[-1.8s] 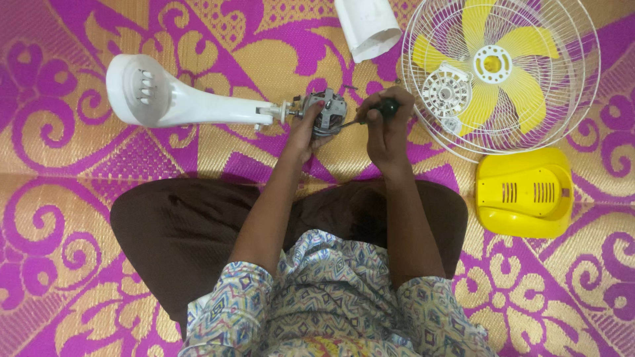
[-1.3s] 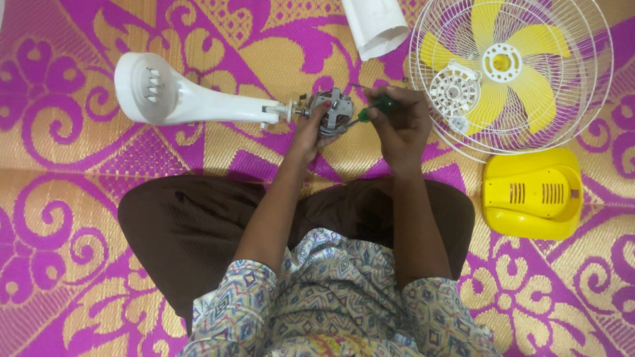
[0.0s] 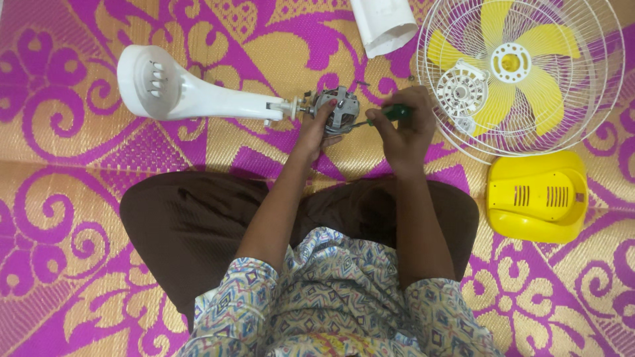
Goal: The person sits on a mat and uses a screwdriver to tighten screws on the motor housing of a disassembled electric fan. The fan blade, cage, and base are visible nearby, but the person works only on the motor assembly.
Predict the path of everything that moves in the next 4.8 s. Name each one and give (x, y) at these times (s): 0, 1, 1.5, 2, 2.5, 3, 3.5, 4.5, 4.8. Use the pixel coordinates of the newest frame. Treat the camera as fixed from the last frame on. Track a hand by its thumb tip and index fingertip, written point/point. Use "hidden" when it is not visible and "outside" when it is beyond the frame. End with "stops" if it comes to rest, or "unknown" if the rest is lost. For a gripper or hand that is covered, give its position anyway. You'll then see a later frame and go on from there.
right hand: (368, 111)/(388, 100) (376, 110)/(389, 85) (383, 110)/(405, 98) (390, 124)/(399, 102) (396, 119)/(399, 93) (385, 104)/(414, 91) (383, 116)/(383, 86) (382, 122)/(389, 84) (374, 105)/(391, 90)

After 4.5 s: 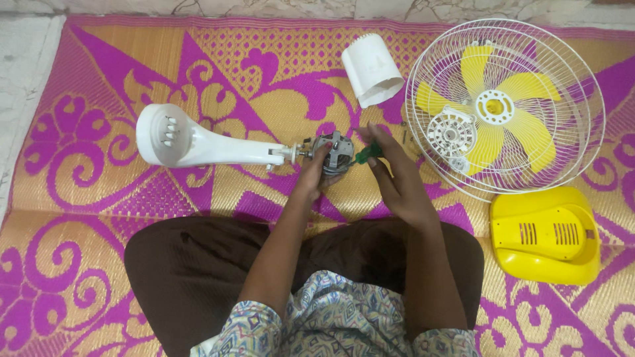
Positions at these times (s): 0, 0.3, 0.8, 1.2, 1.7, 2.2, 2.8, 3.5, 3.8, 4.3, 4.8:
green-handled screwdriver: (363, 156) (368, 153) (364, 155) (367, 156) (364, 156) (366, 159) (365, 155) (328, 202) (326, 192) (317, 218) (319, 227)
right hand: (369, 162)/(371, 129) (362, 147)/(375, 134) (371, 152)/(374, 132) (362, 149)/(387, 141) (378, 158)/(376, 131) (362, 148)/(375, 133) (359, 157)/(371, 132) (343, 167)/(341, 146) (301, 202)/(297, 193) (325, 228)/(317, 221) (314, 245)/(304, 241)

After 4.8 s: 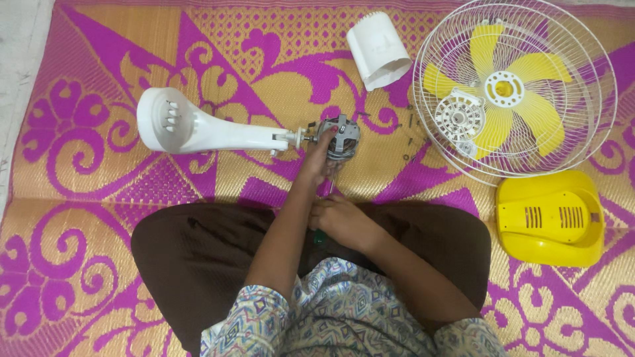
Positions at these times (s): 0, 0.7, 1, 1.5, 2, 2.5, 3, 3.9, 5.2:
green-handled screwdriver: (323, 210) (383, 145) (377, 147) (374, 147) (368, 137) (375, 130) (378, 136) stops
right hand: (319, 228)/(309, 224) (391, 150)/(407, 126) (381, 153)/(393, 131) (372, 148)/(384, 133) (378, 140)/(373, 109) (363, 118)/(381, 110) (376, 133)/(382, 113) (358, 132)/(382, 124) (361, 125)/(386, 125)

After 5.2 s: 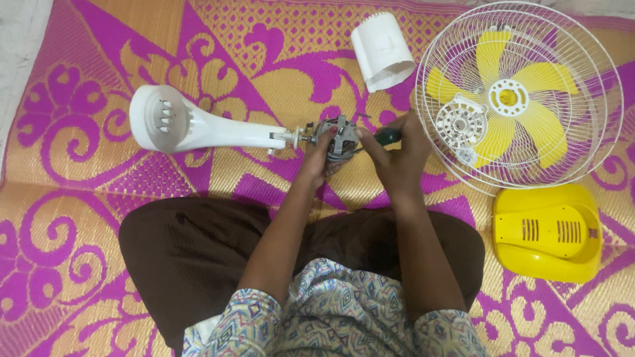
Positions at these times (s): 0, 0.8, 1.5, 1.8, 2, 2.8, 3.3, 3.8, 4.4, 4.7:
green-handled screwdriver: (378, 140) (373, 143) (361, 141) (360, 143) (358, 146) (355, 148) (360, 144) (356, 148) stops
left hand: (334, 126)/(344, 140) (334, 129)/(342, 140) (329, 133)/(331, 138) (330, 135)/(332, 138) (330, 136)/(330, 137) (331, 136)/(334, 141) (328, 134)/(332, 136) stops
right hand: (362, 128)/(388, 129) (374, 141)/(386, 123) (374, 141)/(381, 111) (368, 126)/(383, 117) (366, 132)/(379, 122) (360, 127)/(380, 144) (371, 148)/(373, 125) (358, 141)/(379, 147) (364, 147)/(368, 125) (361, 142)/(376, 132)

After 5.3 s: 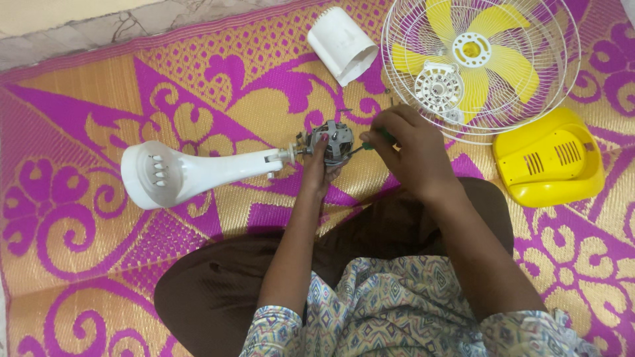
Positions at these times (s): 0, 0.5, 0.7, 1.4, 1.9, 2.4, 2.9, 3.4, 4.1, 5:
green-handled screwdriver: (371, 143) (366, 143) (365, 145) (368, 136) (363, 137) (362, 140) (360, 136) (363, 134) (368, 131) (430, 147)
left hand: (325, 137)/(333, 141) (324, 136)/(334, 140) (310, 137)/(332, 139) (309, 138)/(330, 137) (309, 138)/(329, 137) (308, 139)/(330, 138) (308, 139)/(327, 137) (308, 137)/(330, 136) (311, 140)/(332, 138) (313, 140)/(326, 140)
right hand: (367, 135)/(375, 125) (371, 145)/(379, 125) (365, 142)/(378, 126) (375, 129)/(377, 108) (367, 128)/(372, 110) (362, 139)/(366, 112) (352, 129)/(363, 112) (358, 127)/(369, 109) (360, 122)/(384, 123) (399, 125)/(396, 118)

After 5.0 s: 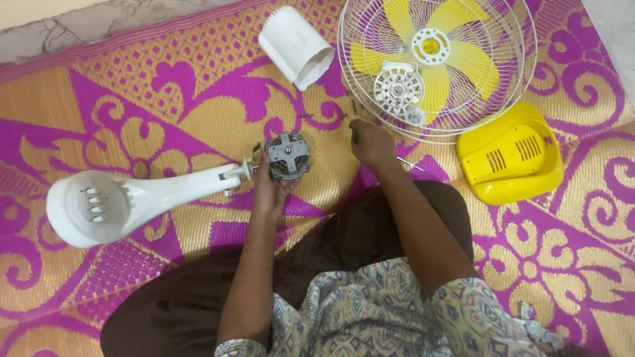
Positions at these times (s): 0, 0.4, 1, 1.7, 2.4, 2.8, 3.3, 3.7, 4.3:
green-handled screwdriver: (387, 154) (377, 138) (379, 136) (324, 180) (306, 180) stops
left hand: (264, 154)/(281, 151) (267, 159)/(284, 156) (269, 154)/(284, 152) (262, 153)/(276, 145) (274, 161)/(278, 154) (275, 162)/(278, 154) (256, 161)/(283, 151) (254, 167)/(277, 155) (257, 171)/(276, 156)
right hand: (354, 133)/(352, 125) (349, 120)/(351, 106) (355, 126)/(348, 118) (300, 174)/(299, 164) (285, 173)/(284, 169) (286, 177)/(283, 173) (281, 179)/(279, 173) (281, 174)/(280, 167) (282, 178)/(275, 163)

